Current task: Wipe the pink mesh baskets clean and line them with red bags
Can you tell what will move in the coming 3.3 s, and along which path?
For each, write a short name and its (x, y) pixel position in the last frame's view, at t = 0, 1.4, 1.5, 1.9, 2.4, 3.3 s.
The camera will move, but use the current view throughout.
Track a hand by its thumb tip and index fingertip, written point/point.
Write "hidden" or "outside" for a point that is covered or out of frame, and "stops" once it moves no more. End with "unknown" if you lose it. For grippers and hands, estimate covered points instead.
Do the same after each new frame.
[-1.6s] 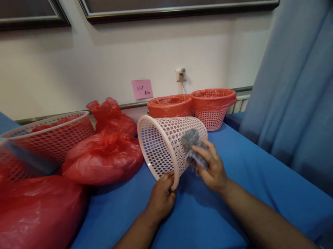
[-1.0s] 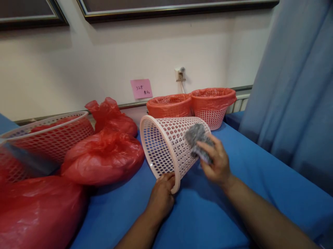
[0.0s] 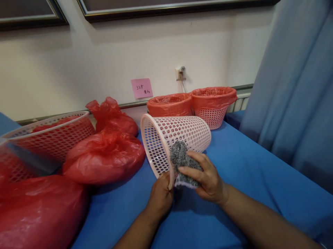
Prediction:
empty pink mesh basket: (173, 143) (171, 145) (172, 143) (173, 144) (180, 143) (174, 145)
gray speckled cleaning cloth: (184, 165) (193, 143) (184, 166) (212, 136) (182, 180) (210, 135)
left hand: (175, 181)/(183, 174) (178, 181)/(183, 172) (179, 182)/(184, 176) (177, 181)/(184, 172) (179, 184)/(181, 176) (182, 182)/(188, 174)
right hand: (194, 176)/(182, 166) (200, 161)/(193, 148) (193, 180)/(180, 170) (212, 144)/(209, 132) (194, 196)/(180, 185) (212, 146)/(209, 133)

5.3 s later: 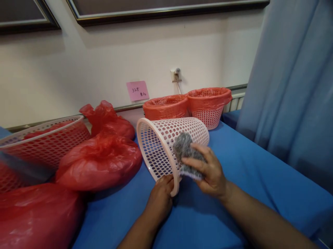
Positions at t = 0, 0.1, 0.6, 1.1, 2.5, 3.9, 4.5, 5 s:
gray speckled cleaning cloth: (188, 156) (183, 167) (208, 136) (210, 136) (186, 160) (185, 161) (197, 141) (179, 180)
left hand: (175, 187)/(184, 177) (179, 189)/(183, 173) (175, 186)/(184, 178) (173, 187)/(184, 178) (178, 186)/(187, 173) (177, 188)/(187, 178) (174, 188)/(185, 175) (172, 193)/(175, 177)
right hand: (196, 170)/(184, 159) (191, 187)/(178, 177) (209, 144)/(206, 133) (211, 141)/(209, 132) (195, 176)/(185, 164) (195, 178)/(183, 163) (203, 157)/(193, 144) (193, 203)/(175, 190)

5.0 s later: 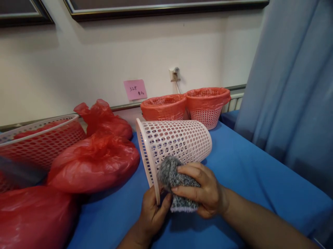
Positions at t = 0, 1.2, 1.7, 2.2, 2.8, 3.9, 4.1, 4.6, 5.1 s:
empty pink mesh basket: (172, 148) (168, 150) (170, 147) (169, 149) (171, 149) (163, 150) (164, 151) (167, 150) (167, 150)
gray speckled cleaning cloth: (177, 183) (202, 138) (181, 167) (211, 135) (212, 130) (185, 160) (189, 149) (185, 164) (204, 135)
left hand: (170, 196)/(174, 179) (177, 193)/(187, 183) (177, 188)/(181, 176) (177, 190)/(187, 180) (177, 192)/(190, 181) (174, 192)/(183, 175) (173, 189)/(184, 174) (177, 193)/(184, 179) (175, 192)/(180, 174)
right hand: (192, 207)/(173, 193) (205, 152)/(200, 138) (191, 185)/(179, 173) (207, 146)/(223, 127) (211, 142)/(214, 125) (191, 176)/(186, 156) (195, 164)/(190, 147) (191, 179)/(187, 160) (205, 146)/(205, 132)

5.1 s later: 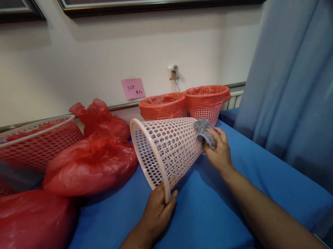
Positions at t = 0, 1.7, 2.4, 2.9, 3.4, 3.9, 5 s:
gray speckled cleaning cloth: (204, 133) (211, 138) (208, 138) (180, 195) (206, 134) (178, 186) (209, 130)
left hand: (176, 192)/(181, 174) (178, 200)/(186, 180) (174, 198)/(188, 182) (173, 204)/(177, 190) (176, 195)/(183, 181) unknown
right hand: (206, 144)/(206, 131) (210, 140)/(210, 128) (206, 142)/(207, 130) (191, 211)/(177, 194) (207, 145)/(207, 132) (187, 198)/(178, 179) (209, 141)/(208, 128)

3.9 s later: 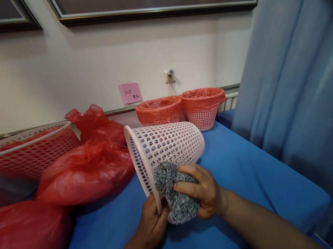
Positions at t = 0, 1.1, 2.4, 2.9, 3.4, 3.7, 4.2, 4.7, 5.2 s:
empty pink mesh basket: hidden (166, 156) (150, 157) (151, 150) (151, 148) (150, 149) stops
gray speckled cleaning cloth: (175, 192) (206, 133) (200, 148) (197, 139) (194, 142) (198, 163) (202, 160) (203, 159) (200, 157)
right hand: (185, 203)/(175, 185) (207, 144)/(205, 131) (199, 147)/(197, 139) (198, 146)/(198, 135) (195, 151)/(195, 140) (195, 157)/(193, 152) (195, 156)/(195, 154) (198, 155)/(196, 152) (199, 158)/(194, 149)

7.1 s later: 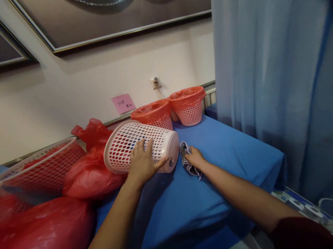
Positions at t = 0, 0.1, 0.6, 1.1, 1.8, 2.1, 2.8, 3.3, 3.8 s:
gray speckled cleaning cloth: (188, 160) (186, 159) (186, 157) (183, 157) (177, 142) (181, 144) (178, 144) (178, 144) (183, 156)
left hand: (165, 157)/(151, 140) (165, 157)/(151, 140) (163, 158)/(151, 140) (163, 158)/(151, 141) (162, 157)/(151, 141) (159, 147)/(152, 139) (160, 137)/(157, 133) stops
right hand: (184, 157)/(183, 153) (184, 157)/(183, 149) (184, 160)/(181, 151) (184, 157)/(180, 147) (179, 152)/(176, 140) (179, 145)/(178, 135) (179, 148)/(176, 139) (179, 148)/(176, 140) (181, 153)/(178, 152)

